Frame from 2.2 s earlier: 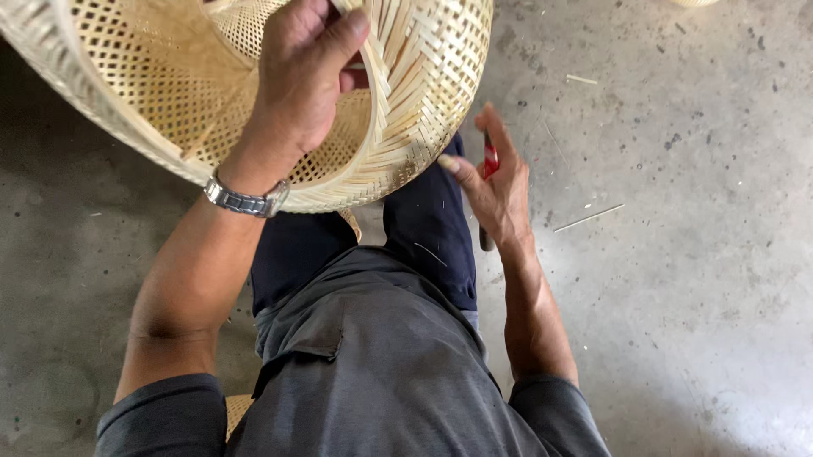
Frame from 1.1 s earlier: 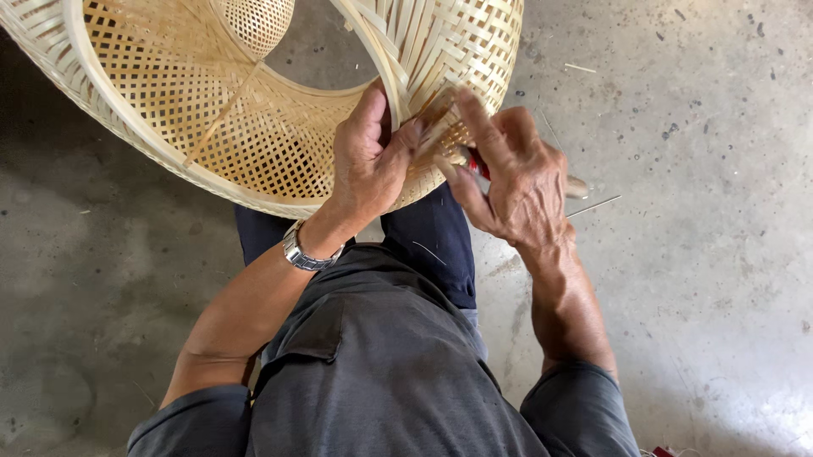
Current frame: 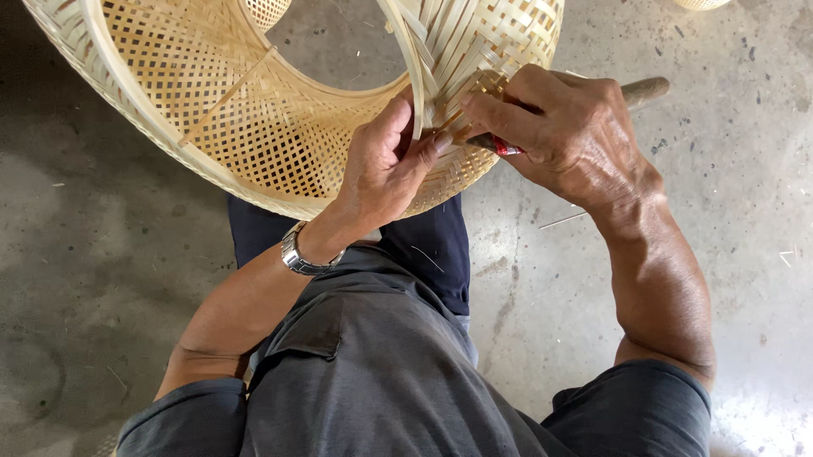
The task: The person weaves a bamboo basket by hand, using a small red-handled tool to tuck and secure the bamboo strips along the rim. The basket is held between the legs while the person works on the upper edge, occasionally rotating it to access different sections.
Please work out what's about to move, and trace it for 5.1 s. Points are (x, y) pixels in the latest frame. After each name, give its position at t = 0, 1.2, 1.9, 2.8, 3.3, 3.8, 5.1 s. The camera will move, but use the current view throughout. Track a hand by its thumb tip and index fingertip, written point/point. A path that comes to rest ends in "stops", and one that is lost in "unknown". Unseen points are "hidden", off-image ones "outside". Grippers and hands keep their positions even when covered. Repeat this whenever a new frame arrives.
large woven bamboo basket: (305, 70) (308, 84) (313, 82) (315, 85) (314, 82) (289, 43) (260, 60)
small red-handled knife: (514, 143) (534, 138) (520, 140) (512, 135) (562, 100) (542, 116) (559, 68)
left hand: (446, 137)/(438, 87) (436, 150)/(442, 101) (439, 136)/(449, 92) (436, 140)/(445, 102) (409, 115)/(412, 94) outside (432, 109)/(442, 105)
right hand: (482, 134)/(470, 108) (478, 158)/(477, 120) (484, 148)/(474, 109) (466, 150)/(465, 115) (503, 115)/(583, 5) (481, 133)/(545, 47) (480, 112)/outside

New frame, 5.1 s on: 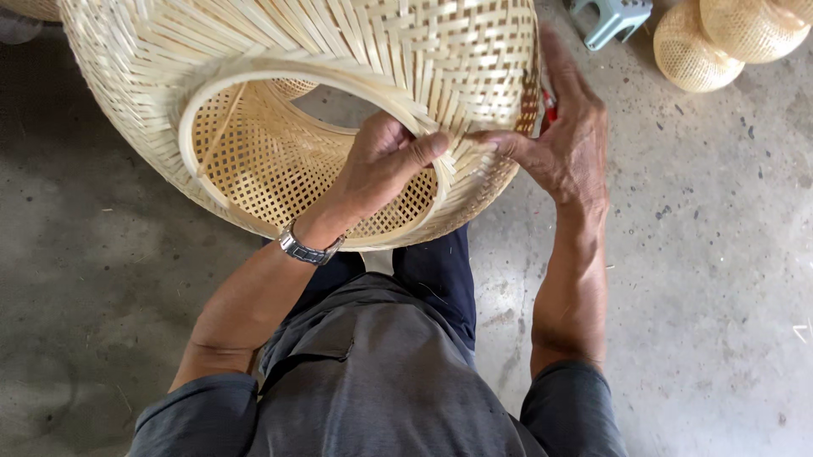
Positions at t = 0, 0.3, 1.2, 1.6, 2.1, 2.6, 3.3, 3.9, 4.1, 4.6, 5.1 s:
large woven bamboo basket: (305, 99) (321, 92) (326, 93) (309, 94) (304, 93) (304, 92) (329, 105) (320, 101) (323, 101) (322, 105) (317, 103)
small red-handled knife: (549, 114) (556, 113) (556, 145) (552, 143) (564, 152) (553, 117) (537, 201) (514, 178) (458, 150) (442, 159) (544, 189)
left hand: (442, 142)/(451, 141) (315, 109)/(336, 79) (411, 91)/(428, 85) (409, 108)/(421, 95) (405, 116)/(411, 105) (410, 113)/(419, 101) (426, 97)/(423, 82) (473, 158)/(472, 137) (464, 170)/(466, 156) (365, 156)/(364, 126) (345, 54)/(372, 61)
right hand: (483, 147)/(551, 35) (486, 151)/(549, 38) (498, 135)/(559, 91) (576, 93)/(566, 61) (547, 89)/(552, 38) (552, 75)/(554, 49) (537, 149)/(524, 166) (456, 157)/(486, 135) (420, 144)/(449, 129) (425, 153)/(441, 142) (495, 162)/(519, 146)

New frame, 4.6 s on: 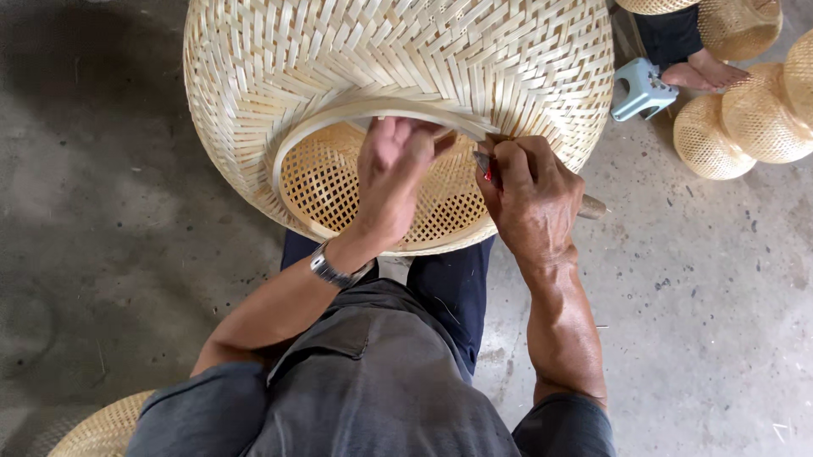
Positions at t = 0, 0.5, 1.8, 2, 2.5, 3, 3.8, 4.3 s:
large woven bamboo basket: (396, 102) (399, 98) (366, 76) (372, 72) (368, 75) (376, 75) (390, 72) (405, 63)
small red-handled knife: (495, 171) (583, 218) (509, 233) (503, 233) (493, 233) (496, 233) (490, 236) (478, 242)
left hand: (434, 153)/(435, 127) (437, 58)/(456, 70) (494, 130)/(500, 127) (493, 135)/(486, 142) (499, 138)/(503, 138) (496, 138)/(491, 141) (502, 101)/(499, 90) (530, 127)/(519, 126)
right hand: (480, 163)/(500, 155) (542, 185)/(565, 175) (481, 214)/(492, 194) (475, 216)/(485, 201) (468, 218)/(473, 205) (470, 217)/(475, 206) (463, 216)/(472, 205) (454, 219)/(463, 206)

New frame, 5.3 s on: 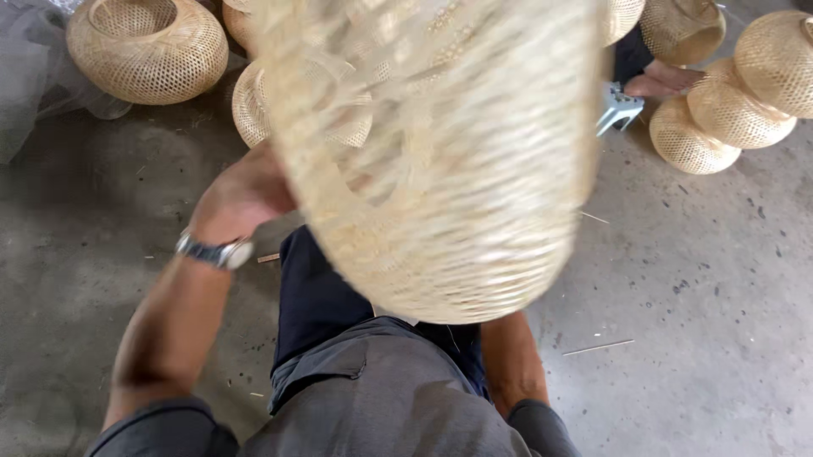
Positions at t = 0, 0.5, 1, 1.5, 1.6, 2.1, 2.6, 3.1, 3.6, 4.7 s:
large woven bamboo basket: (429, 140) (380, 148) (373, 150) (373, 159) (375, 160) (383, 128) (325, 142) (302, 152) (289, 146) (299, 149)
small red-handled knife: (505, 254) (534, 254) (529, 236) (527, 252) (531, 254) (514, 241) (492, 246) (474, 232) (475, 212) (470, 205)
left hand: (257, 133)/(332, 119) (217, 166)/(259, 157) (229, 159)/(258, 161) (322, 105)/(348, 95) (379, 79)/(403, 79) (413, 62)/(418, 59) (368, 82)/(377, 79) (398, 155)/(389, 115) (382, 144)/(356, 108) (403, 147)/(367, 110)
right hand: (516, 174)/(469, 156) (566, 192)/(538, 172) (527, 217)/(526, 185) (517, 238)/(530, 196) (517, 241)/(531, 196) (475, 229)/(507, 181) (467, 229)/(479, 212) (439, 221)/(461, 186) (455, 193)/(462, 168) (463, 201)/(462, 193)

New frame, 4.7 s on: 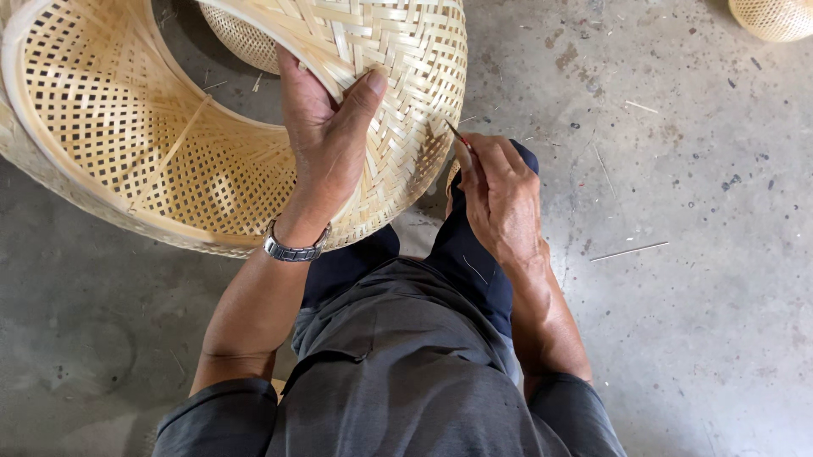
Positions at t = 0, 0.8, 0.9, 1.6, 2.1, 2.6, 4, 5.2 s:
small red-handled knife: (473, 155) (452, 152) (453, 152) (450, 161) (457, 167) (440, 160) stops
left hand: (376, 81)/(319, 28) (380, 112)/(328, 66) (381, 114)/(330, 68) (392, 112)/(336, 61) (394, 117)/(339, 64) (374, 112)/(341, 65) (375, 118)/(336, 78) (388, 127)/(331, 78)
right hand: (463, 151)/(463, 138) (446, 151)/(446, 134) (447, 151)/(448, 132) (438, 155)/(451, 135) (436, 150)/(436, 120) (429, 159)/(437, 117) (432, 158)/(440, 142) (432, 158)/(440, 136)

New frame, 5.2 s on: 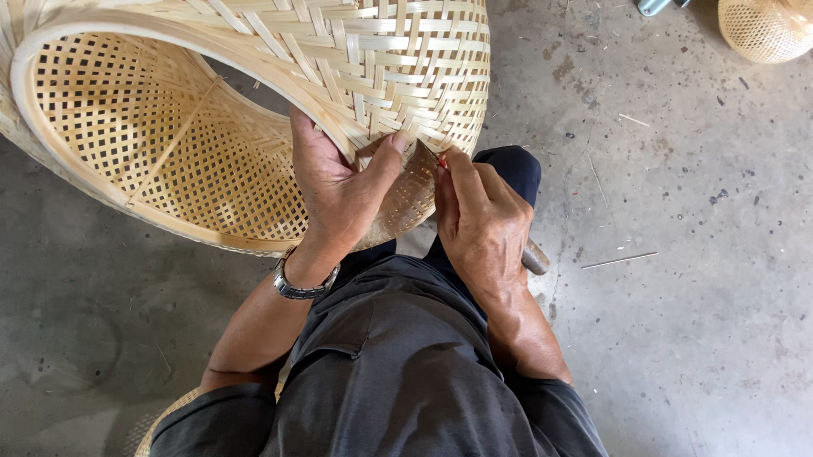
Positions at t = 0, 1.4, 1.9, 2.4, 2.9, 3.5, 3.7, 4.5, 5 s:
large woven bamboo basket: (248, 104) (246, 103) (246, 103) (246, 104) (242, 104) (260, 100) (249, 105) (252, 126) (238, 114)
small red-handled knife: (451, 171) (471, 184) (465, 178) (458, 173) (457, 169) (522, 135) (519, 136) (484, 187) (463, 219)
left hand: (396, 136)/(340, 87) (394, 146)/(335, 95) (395, 143)/(339, 92) (401, 144)/(347, 93) (404, 146)/(350, 92) (237, 82)/(300, 33) (268, 10)/outside (325, 47)/(334, 56) (283, 18)/(277, 33)
right hand: (440, 170)/(449, 148) (422, 175)/(435, 151) (453, 173)/(461, 160) (445, 167)/(454, 162) (451, 168)/(458, 165) (470, 147)/(511, 59) (462, 141)/(503, 62) (501, 183)/(501, 146) (441, 213)/(467, 165)

